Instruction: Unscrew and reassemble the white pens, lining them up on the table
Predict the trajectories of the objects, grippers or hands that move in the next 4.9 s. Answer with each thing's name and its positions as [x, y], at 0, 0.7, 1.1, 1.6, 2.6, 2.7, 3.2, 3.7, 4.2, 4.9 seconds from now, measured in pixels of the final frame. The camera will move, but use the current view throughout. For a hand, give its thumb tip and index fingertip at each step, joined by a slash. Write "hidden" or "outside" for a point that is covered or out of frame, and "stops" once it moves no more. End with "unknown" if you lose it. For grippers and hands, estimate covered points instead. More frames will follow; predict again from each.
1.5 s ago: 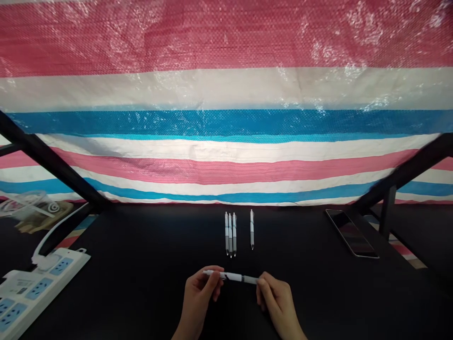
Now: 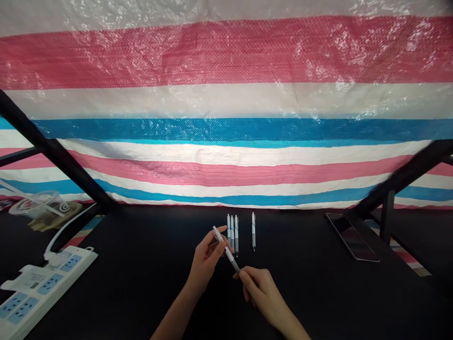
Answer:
white pen with grey grip: [227, 251] [226, 258] [224, 260] [224, 238] stops
white pen with grey grip: [253, 231] [253, 231] [253, 231] [253, 231] [252, 279] [246, 282] [238, 274] [236, 275] stops
left hand: [225, 241]/[225, 227] [226, 240]/[221, 231] [223, 238]/[220, 228] [227, 220]/[224, 210] [233, 282]/[226, 256] [235, 281]/[236, 271] [226, 269]/[228, 272] [224, 266]/[229, 270] [220, 266]/[226, 269] [220, 265]/[225, 268]
right hand: [238, 269]/[234, 287] [246, 262]/[238, 267] [244, 263]/[236, 269] [252, 261]/[240, 246] [280, 275]/[275, 272] [275, 272]/[269, 271] [254, 268]/[248, 289] [253, 281]/[245, 278] [255, 272]/[252, 292] [256, 275]/[252, 277]

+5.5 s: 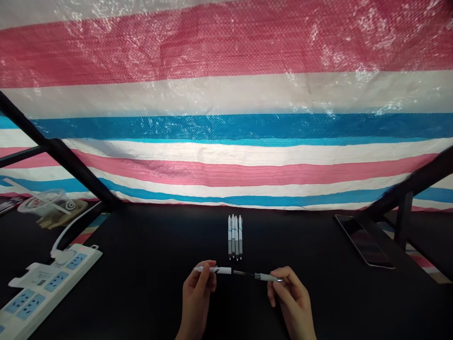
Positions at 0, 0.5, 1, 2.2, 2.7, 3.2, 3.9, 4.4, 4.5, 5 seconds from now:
white pen with grey grip: [235, 273] [238, 279] [234, 282] [235, 279] [233, 279] [229, 281] [225, 256] [224, 253] [224, 253] [221, 242]
left hand: [209, 263]/[215, 263] [220, 268]/[226, 269] [222, 269]/[227, 271] [222, 270]/[227, 268] [219, 269]/[225, 267] [218, 268]/[220, 270] [224, 233]/[221, 226] [224, 233]/[220, 225] [224, 233]/[221, 227] [221, 220]/[218, 214]
right hand: [276, 278]/[272, 276] [262, 284]/[258, 281] [257, 288]/[255, 309] [258, 286]/[251, 282] [255, 287]/[249, 293] [248, 294]/[249, 308] [245, 268]/[238, 269] stops

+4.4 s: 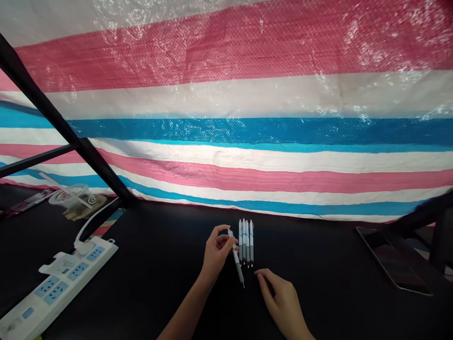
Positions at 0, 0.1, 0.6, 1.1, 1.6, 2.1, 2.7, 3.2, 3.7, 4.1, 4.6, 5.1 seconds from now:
white pen with grey grip: [241, 242] [241, 242] [241, 242] [241, 242] [241, 242] [241, 242] [241, 242] [254, 256] stops
white pen with grey grip: [236, 258] [236, 259] [233, 246] [236, 241] [250, 258] stops
white pen with grey grip: [244, 242] [244, 242] [244, 242] [244, 242] [244, 242] [244, 242] [244, 242] [259, 256] [262, 258] stops
white pen with grey grip: [248, 243] [248, 243] [248, 243] [248, 243] [248, 243] [248, 243] [248, 243] [263, 258] [266, 261] stops
white pen with grey grip: [251, 243] [251, 243] [251, 243] [251, 243] [267, 254] [268, 258] stops
left hand: [236, 237]/[232, 229] [237, 237]/[233, 231] [233, 224]/[230, 217] [237, 236]/[238, 225] [249, 267]/[253, 253] unknown
right hand: [259, 273]/[251, 275] [259, 273]/[251, 275] [259, 275]/[251, 277] [264, 271]/[255, 258] [267, 287]/[260, 263] [272, 289]/[263, 267] [277, 286]/[266, 269] [279, 287]/[267, 270] [281, 287]/[268, 271] [283, 286]/[270, 270] [280, 290]/[266, 266] [271, 288]/[259, 265]

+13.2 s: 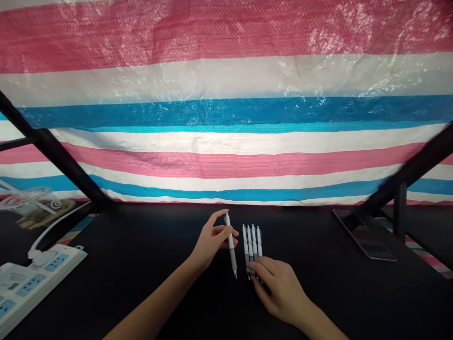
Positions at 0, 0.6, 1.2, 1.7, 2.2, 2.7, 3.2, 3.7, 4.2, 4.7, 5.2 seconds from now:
white pen with grey grip: [246, 249] [246, 249] [249, 251] [274, 247] [246, 265] [245, 280] [239, 277] [237, 279] [234, 279] [225, 267] [238, 283]
white pen with grey grip: [231, 246] [234, 244] [236, 245] [241, 244] stops
left hand: [235, 225]/[229, 213] [239, 225]/[233, 216] [239, 229]/[236, 217] [230, 246]/[230, 235] [230, 253]/[230, 256] [228, 256]/[225, 274] [225, 250]/[226, 263] [224, 248]/[225, 262] [224, 247]/[224, 262] [208, 232]/[208, 246] [231, 255]/[226, 267]
right hand: [256, 275]/[245, 269] [253, 275]/[245, 273] [260, 275]/[250, 272] [293, 254]/[292, 248] [276, 268]/[268, 271] [261, 295]/[251, 276] [253, 294]/[249, 311] [249, 297]/[247, 310] [248, 304]/[251, 322] [249, 315]/[256, 322] [249, 310]/[254, 321]

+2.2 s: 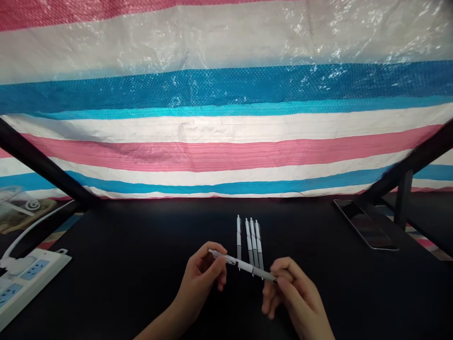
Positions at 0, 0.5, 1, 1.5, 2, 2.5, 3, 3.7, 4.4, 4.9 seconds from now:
white pen with grey grip: [244, 266] [244, 283] [237, 279] [235, 281] [232, 281] [221, 269] [236, 285] [239, 283] [236, 277] [235, 277]
left hand: [226, 255]/[227, 258] [225, 258]/[222, 276] [221, 251]/[223, 264] [220, 249]/[222, 263] [220, 248]/[220, 262] [201, 232]/[203, 247] [228, 256]/[223, 269] [230, 262]/[229, 269] [229, 256]/[228, 266] [229, 256]/[227, 265]
right hand: [277, 271]/[268, 273] [261, 300]/[250, 279] [252, 298]/[249, 314] [248, 302]/[247, 313] [247, 309]/[250, 325] [248, 322]/[256, 326] [248, 316]/[253, 324] [258, 280]/[244, 310] [251, 293]/[250, 310] [254, 285]/[249, 312]

